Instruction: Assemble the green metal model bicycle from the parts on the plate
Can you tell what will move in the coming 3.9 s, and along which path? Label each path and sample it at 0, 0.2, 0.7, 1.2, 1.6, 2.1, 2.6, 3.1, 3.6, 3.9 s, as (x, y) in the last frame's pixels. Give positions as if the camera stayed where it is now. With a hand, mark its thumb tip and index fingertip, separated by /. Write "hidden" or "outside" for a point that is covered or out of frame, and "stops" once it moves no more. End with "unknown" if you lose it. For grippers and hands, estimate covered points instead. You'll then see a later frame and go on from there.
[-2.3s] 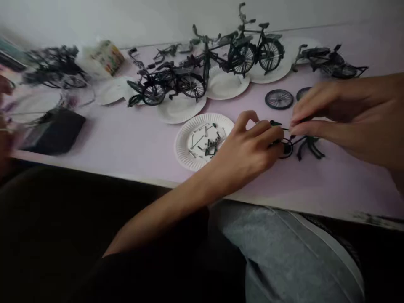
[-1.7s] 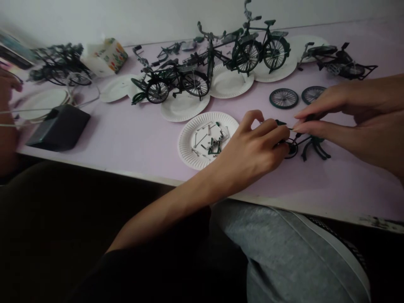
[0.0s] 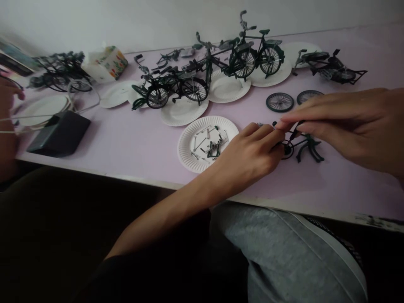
small black screwdriver: (294, 132) (293, 136) (296, 132) (298, 129) (296, 132) (298, 130) (301, 128) (301, 126) hidden hidden
left hand: (278, 150)/(276, 152) (277, 150)/(274, 154) (277, 149)/(278, 151) (278, 147)/(277, 149) (279, 148)/(281, 147) (281, 148)/(284, 148) (280, 151)/(284, 148) (279, 148)/(280, 150) (283, 152)/(282, 154) (285, 152)/(283, 153)
right hand: (298, 123)/(281, 119) (287, 128)/(293, 124) (297, 125)/(281, 121) (285, 136)/(291, 139) (295, 132)/(279, 137) (284, 134)/(292, 136) (300, 128)/(281, 126) (289, 127)/(278, 124) (293, 129)/(275, 134) (300, 124)/(282, 134)

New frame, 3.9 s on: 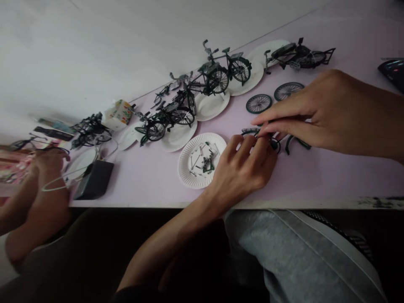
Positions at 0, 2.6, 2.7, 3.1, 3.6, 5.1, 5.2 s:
green model bicycle frame: (275, 141) hidden hidden (242, 144) (241, 137) (253, 130) (253, 130)
small black screwdriver: hidden hidden hidden (272, 144) (272, 136) (272, 129) (272, 129)
left hand: (266, 151)/(267, 152) (178, 98)/(193, 94) (189, 105)/(206, 105) (257, 161)/(256, 132) (256, 137)/(249, 125) (241, 133)/(246, 131) (241, 133)/(246, 131)

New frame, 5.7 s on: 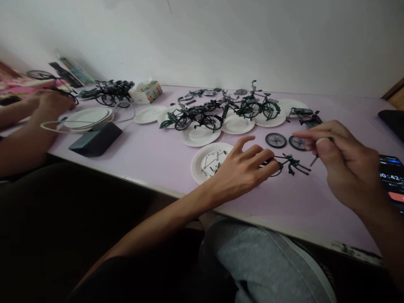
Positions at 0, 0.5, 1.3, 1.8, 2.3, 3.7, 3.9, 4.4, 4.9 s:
green model bicycle frame: (279, 164) (286, 176) (288, 178) (286, 178) (282, 179) (279, 183) (280, 183) (277, 181) (272, 181)
small black screwdriver: (320, 152) (303, 155) (299, 156) (296, 157) hidden (284, 168) (283, 170) (281, 164) (282, 169)
left hand: (269, 164)/(273, 165) (277, 172)/(282, 171) (277, 174)/(278, 179) (275, 178)/(278, 179) (271, 182)/(272, 183) (275, 187)/(267, 189) (275, 188)/(268, 190) (271, 183)/(267, 182) (273, 186)/(270, 177)
right hand: (316, 141)/(292, 133) (297, 145)/(287, 131) (290, 149)/(285, 132) (294, 149)/(285, 141) unknown

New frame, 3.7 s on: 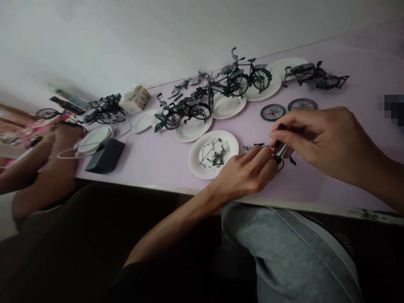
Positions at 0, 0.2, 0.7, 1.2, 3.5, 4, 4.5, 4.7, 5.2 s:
green model bicycle frame: (279, 158) (280, 158) (277, 156) (271, 158) (278, 152) (283, 152) (279, 155) stops
small black screwdriver: (278, 141) (277, 143) (275, 137) (276, 142) hidden hidden hidden hidden (289, 139)
left hand: (275, 164)/(267, 168) (275, 164)/(268, 168) (271, 160)/(267, 160) (275, 162)/(271, 153) (279, 159)/(277, 148) (273, 161)/(279, 151) (274, 162)/(273, 157) (274, 160)/(275, 155) (275, 163)/(277, 159)
right hand: (269, 133)/(271, 140) (265, 137)/(274, 144) (269, 135)/(257, 132) (268, 148)/(265, 153) unknown

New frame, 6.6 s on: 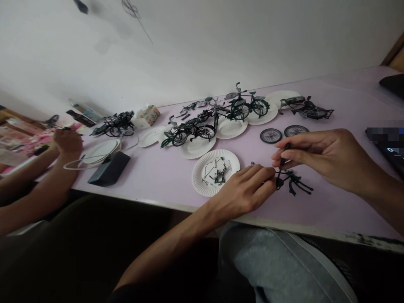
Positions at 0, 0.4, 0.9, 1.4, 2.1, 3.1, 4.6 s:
green model bicycle frame: (280, 178) (282, 180) (280, 176) (280, 176) (281, 176) (280, 178) (275, 165)
left hand: (271, 182)/(272, 185) (270, 184)/(270, 189) (270, 181)/(272, 184) (271, 181)/(272, 183) (273, 180)/(272, 182) (269, 181)/(269, 187) (271, 166)/(274, 162)
right hand: (279, 154)/(274, 150) (272, 162)/(279, 160) (277, 153)/(268, 153) (274, 159)/(282, 159) (275, 155)/(271, 148) (271, 159)/(275, 164) unknown

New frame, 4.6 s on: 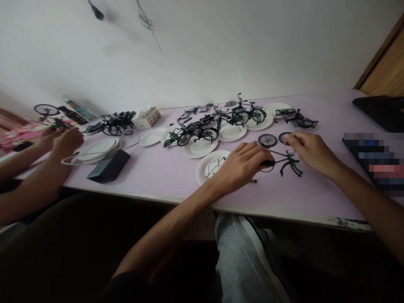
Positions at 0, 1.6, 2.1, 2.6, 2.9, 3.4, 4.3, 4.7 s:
green model bicycle frame: (271, 162) (262, 131) (261, 129) (265, 137) (261, 132) (263, 135) (266, 132) (267, 132)
left hand: (269, 162)/(271, 159) (252, 137)/(252, 133) (254, 135)/(253, 132) (257, 143)/(255, 139) (256, 140)/(251, 135) (258, 144)/(252, 138) (262, 145)/(259, 140) (263, 148)/(258, 138)

